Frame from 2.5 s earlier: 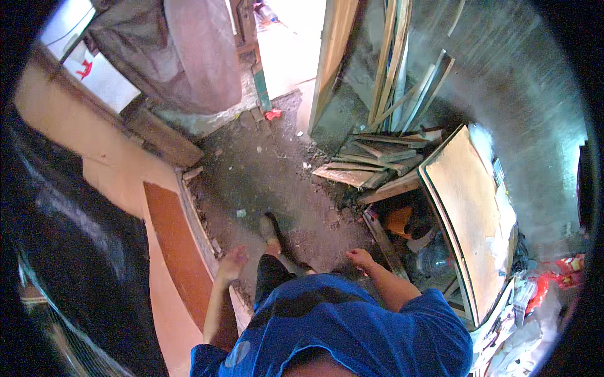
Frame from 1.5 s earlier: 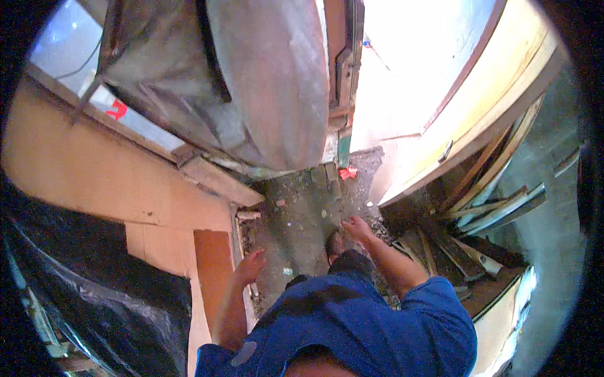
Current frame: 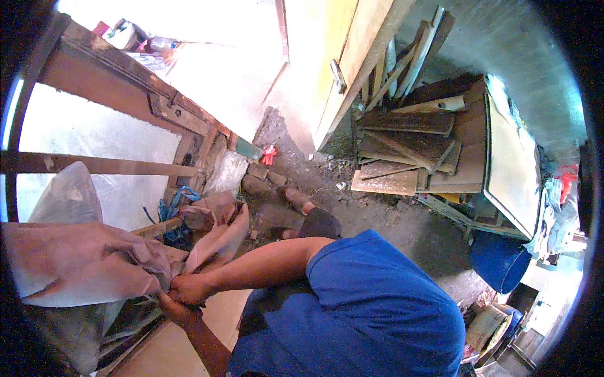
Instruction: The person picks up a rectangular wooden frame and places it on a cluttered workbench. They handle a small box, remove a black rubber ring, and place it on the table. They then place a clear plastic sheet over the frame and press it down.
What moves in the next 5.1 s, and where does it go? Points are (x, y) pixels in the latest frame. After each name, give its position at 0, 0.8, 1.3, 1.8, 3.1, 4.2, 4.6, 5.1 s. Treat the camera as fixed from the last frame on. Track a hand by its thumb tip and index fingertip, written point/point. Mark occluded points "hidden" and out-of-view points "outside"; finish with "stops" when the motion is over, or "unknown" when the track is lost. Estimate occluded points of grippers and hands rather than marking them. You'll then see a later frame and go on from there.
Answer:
pinkish-brown cloth curtain: (118, 264) (92, 260) (90, 251) (87, 239) (78, 225) (81, 205) (106, 197) (211, 203)
left hand: (154, 291)/(162, 277) (132, 257)/(142, 235) (152, 245)/(155, 238) (174, 255)/(163, 255) (122, 252)/(113, 242) (118, 241)/(106, 230) (150, 217)/(123, 222) (206, 243)/(186, 232)
right hand: (173, 299)/(182, 304) (175, 220)/(159, 202) (147, 225)/(140, 228) (137, 214)/(133, 238) (174, 232)/(158, 214) (376, 248)/(376, 247) (384, 234)/(386, 233) (403, 203)/(405, 208)

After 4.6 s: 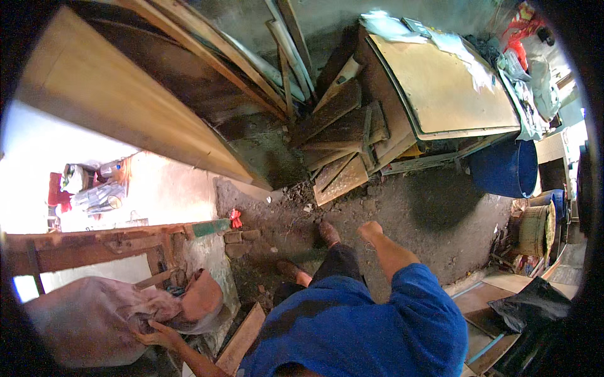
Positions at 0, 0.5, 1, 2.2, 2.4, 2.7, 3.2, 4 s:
pinkish-brown cloth curtain: (109, 319) (174, 293) (191, 258) stops
white-speckled wooden board: (341, 180) (341, 180) (341, 179) (370, 240) (374, 242) (406, 229) (474, 167) (479, 118)
left hand: (147, 320)/(133, 329) (202, 320)/(182, 318) (232, 305)/(216, 293) (355, 262)/(356, 234) (363, 258)/(361, 245) (381, 229)/(375, 221) (454, 161)/(441, 156) (450, 116)/(441, 118)
right hand: (359, 233)/(362, 230) (365, 192)/(371, 194) (358, 183)/(364, 181) (389, 248)/(383, 239) (388, 257)/(383, 244) (434, 232)/(442, 209) (474, 218)/(460, 218) (491, 136)/(490, 138)

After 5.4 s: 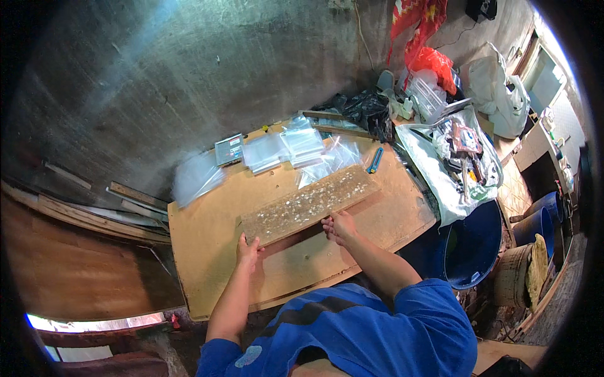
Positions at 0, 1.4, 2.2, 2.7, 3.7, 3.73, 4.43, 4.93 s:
white-speckled wooden board: (308, 205) (309, 260) (309, 260) (309, 260) (309, 260) (309, 260) (309, 256) (310, 254)
left hand: (259, 239)/(249, 232) (243, 289)/(225, 282) (237, 287)/(221, 283) (235, 287)/(220, 282) (241, 288)/(235, 283) (241, 287)/(235, 282) (246, 283)/(242, 276) (248, 284)/(244, 276)
right hand: (331, 214)/(332, 218) (370, 204)/(371, 200) (377, 207)/(375, 212) (361, 257)/(357, 260) (477, 241)/(481, 241) (477, 242)/(481, 242) (378, 246)/(384, 232) (379, 243)/(384, 229)

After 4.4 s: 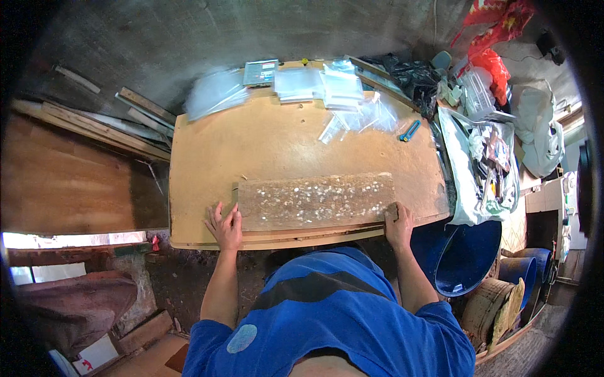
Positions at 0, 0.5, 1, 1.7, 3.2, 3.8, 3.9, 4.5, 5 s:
rectangular wooden frame: (383, 81) (383, 81) (383, 81) (383, 81) (393, 52) (321, 176) (322, 185) (314, 194) (315, 192)
left hand: (240, 214)/(236, 206) (241, 216)/(239, 206) (231, 211)/(225, 200) (225, 210)/(214, 199) (228, 211)/(217, 201) (228, 206)/(217, 197) (228, 206)/(218, 197) (247, 212)/(232, 197) (246, 210)/(239, 199)
right hand: (388, 215)/(398, 203) (390, 212)/(399, 199) (393, 205)/(403, 194) (386, 138)/(392, 130) (405, 69)/(404, 64) (350, 194)/(342, 186) (348, 203)/(340, 195) (354, 203)/(364, 184) (374, 199)/(390, 187)

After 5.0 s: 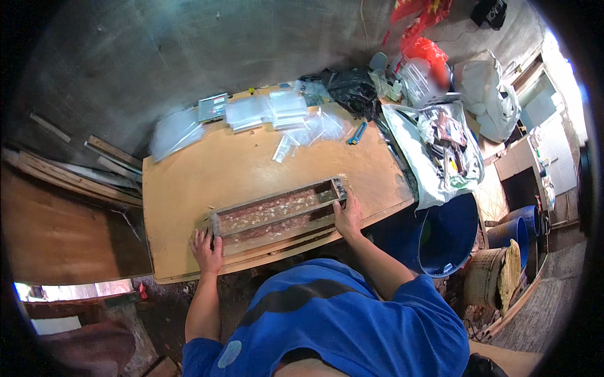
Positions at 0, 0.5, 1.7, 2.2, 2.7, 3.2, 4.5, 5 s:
small gray cardboard box: (212, 107) (212, 107) (212, 107) (211, 108) (218, 111) (215, 114) (249, 133) (279, 200)
left hand: (220, 238)/(211, 229) (219, 240)/(210, 230) (197, 229)/(184, 222) (201, 231)/(186, 222) stops
right hand: (335, 204)/(349, 190) (342, 207)/(353, 194) (295, 143)/(299, 136) (220, 115)/(224, 109) (219, 110)/(235, 98) (217, 115)/(232, 99) (265, 135)/(279, 120) (296, 207)/(307, 192)

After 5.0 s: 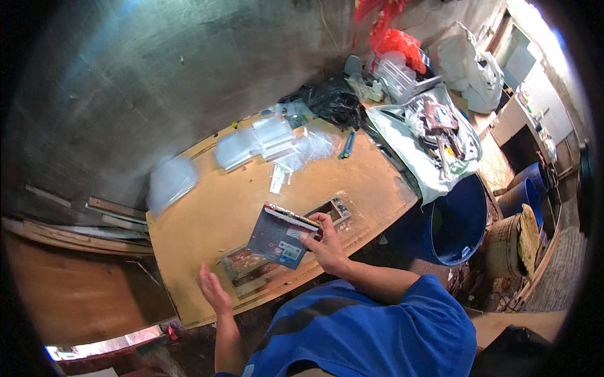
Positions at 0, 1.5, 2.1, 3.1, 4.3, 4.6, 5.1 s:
small gray cardboard box: (282, 236) (282, 273) (289, 271) (289, 267) (283, 269) (279, 271) (278, 272)
left hand: (211, 274)/(205, 264) (250, 276)/(254, 262) (265, 282)/(250, 263) (262, 280)/(260, 263) (255, 280)/(254, 265) stops
right hand: (301, 238)/(309, 221) (310, 270)/(305, 257) (301, 272)/(289, 259) (302, 267)/(293, 251) (309, 256)/(308, 251) (314, 250)/(316, 250) (322, 242)/(322, 243)

